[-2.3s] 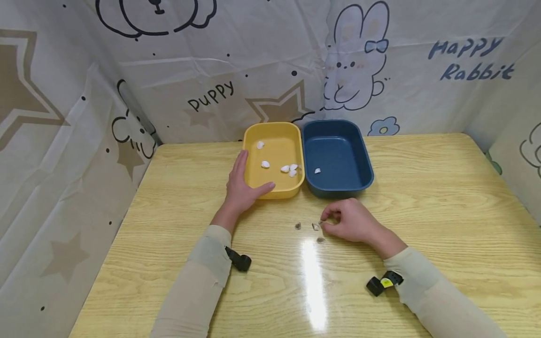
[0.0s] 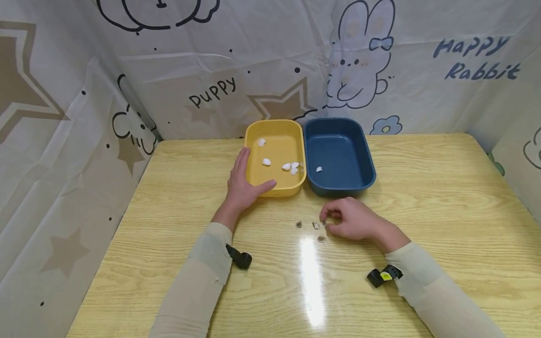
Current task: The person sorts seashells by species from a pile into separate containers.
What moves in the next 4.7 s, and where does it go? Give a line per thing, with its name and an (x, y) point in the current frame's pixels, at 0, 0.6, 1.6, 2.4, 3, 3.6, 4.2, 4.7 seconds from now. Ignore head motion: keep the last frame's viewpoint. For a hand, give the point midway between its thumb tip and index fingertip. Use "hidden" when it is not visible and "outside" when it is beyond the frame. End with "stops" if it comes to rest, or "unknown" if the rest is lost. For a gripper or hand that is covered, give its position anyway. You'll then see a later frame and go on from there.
small gray-white seashell: (325, 223) (325, 224) (324, 221) (328, 207) (332, 183) (332, 161) (325, 144) (324, 142)
right hand: (323, 222) (324, 222) (325, 222) (331, 208) (334, 186) (332, 163) (327, 145) (325, 144)

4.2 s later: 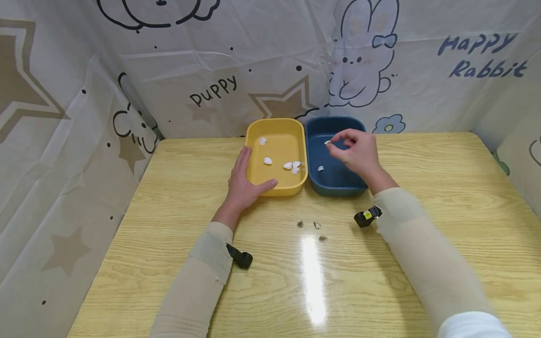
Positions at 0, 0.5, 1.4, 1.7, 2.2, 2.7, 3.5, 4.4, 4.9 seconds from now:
right hand: (329, 144) (326, 143) (327, 146) (326, 154) (323, 172) (319, 190) (316, 211) (317, 224) (317, 225)

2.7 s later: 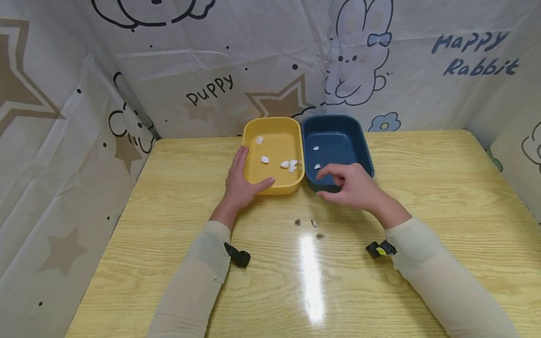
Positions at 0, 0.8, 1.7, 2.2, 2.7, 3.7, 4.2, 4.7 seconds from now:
small cream seashell: (314, 223) (314, 223) (314, 223) (316, 223) (315, 223) (313, 219) (313, 209) (315, 189)
right hand: (316, 188) (313, 209) (314, 221) (314, 223) (315, 223) (311, 219) (312, 209) (314, 190)

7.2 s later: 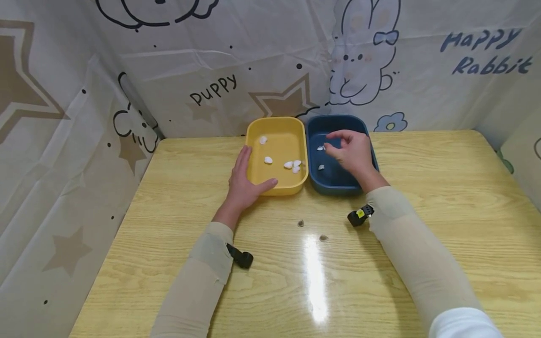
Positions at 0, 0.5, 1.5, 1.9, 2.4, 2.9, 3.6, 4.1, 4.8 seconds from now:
right hand: (324, 142) (324, 140) (314, 152) (311, 162) (306, 176) (305, 190) (300, 208) (299, 218) (301, 223)

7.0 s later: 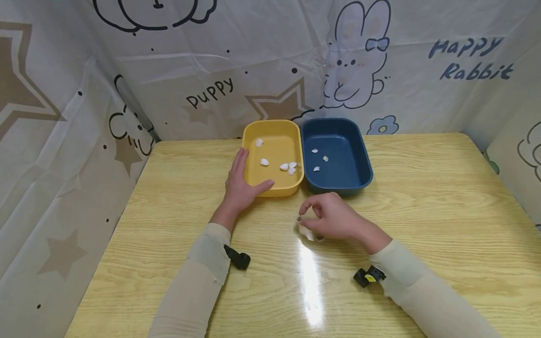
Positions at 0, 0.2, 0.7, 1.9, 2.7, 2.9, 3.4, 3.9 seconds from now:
small dark-centered seashell: (299, 219) (301, 213) (308, 195) (321, 148) (319, 139) (319, 139) (319, 142) (308, 159)
right hand: (299, 218) (301, 213) (308, 197) (321, 150) (319, 141) stops

